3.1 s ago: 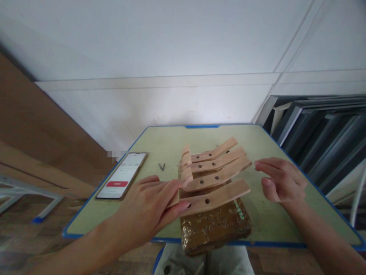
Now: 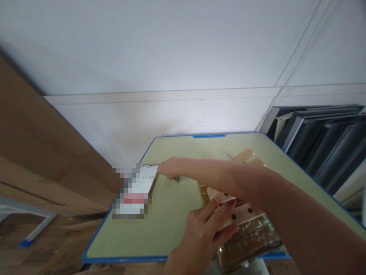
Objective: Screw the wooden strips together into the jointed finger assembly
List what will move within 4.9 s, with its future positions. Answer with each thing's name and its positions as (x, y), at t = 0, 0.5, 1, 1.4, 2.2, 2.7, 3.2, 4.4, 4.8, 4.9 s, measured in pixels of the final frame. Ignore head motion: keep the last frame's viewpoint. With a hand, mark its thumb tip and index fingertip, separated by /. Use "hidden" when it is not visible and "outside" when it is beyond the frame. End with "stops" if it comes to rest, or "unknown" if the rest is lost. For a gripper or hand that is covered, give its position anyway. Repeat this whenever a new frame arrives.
curved wooden strip with two holes: (247, 212) (249, 212) (251, 209) (250, 206) (250, 206) (249, 205) (248, 204) hidden (251, 205) (252, 207)
left hand: (235, 226)/(235, 202) (236, 226)/(235, 203) (236, 222)/(234, 202) (234, 220)/(233, 202) (234, 218)/(233, 204) (233, 217)/(232, 207) (232, 216)/(229, 209) unknown

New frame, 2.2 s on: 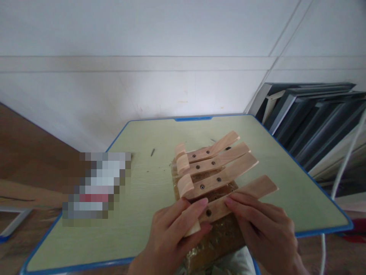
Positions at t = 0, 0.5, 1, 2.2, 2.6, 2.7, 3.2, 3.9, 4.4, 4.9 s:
black-handled screwdriver: (228, 148) (228, 148) (228, 148) (228, 148) (228, 148) (228, 148) (228, 148) (227, 146) (282, 120) hidden
right hand: (241, 206)/(228, 206) (236, 205)/(227, 209) (234, 205)/(226, 211) (233, 208)/(224, 212) (233, 205)/(229, 204) (234, 206)/(230, 205) (241, 212)/(236, 207) (228, 149)/(228, 143) (282, 116)/(277, 116) (317, 89)/(315, 92)

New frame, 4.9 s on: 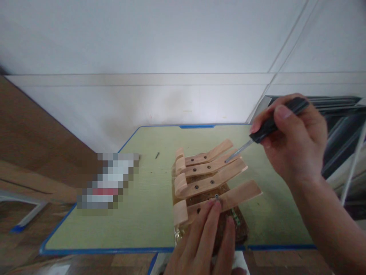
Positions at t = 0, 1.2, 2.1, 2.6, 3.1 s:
black-handled screwdriver: (266, 130) (226, 160) (222, 174) (222, 171) (221, 169)
left hand: (242, 269)/(235, 226) (242, 250)/(222, 206) (235, 243)/(221, 205) (229, 239)/(222, 207) (231, 238)/(222, 205)
right hand: (274, 110)/(274, 112) (214, 144)/(225, 149) (207, 166)/(219, 170) (214, 161)/(222, 166) (219, 157)/(223, 165)

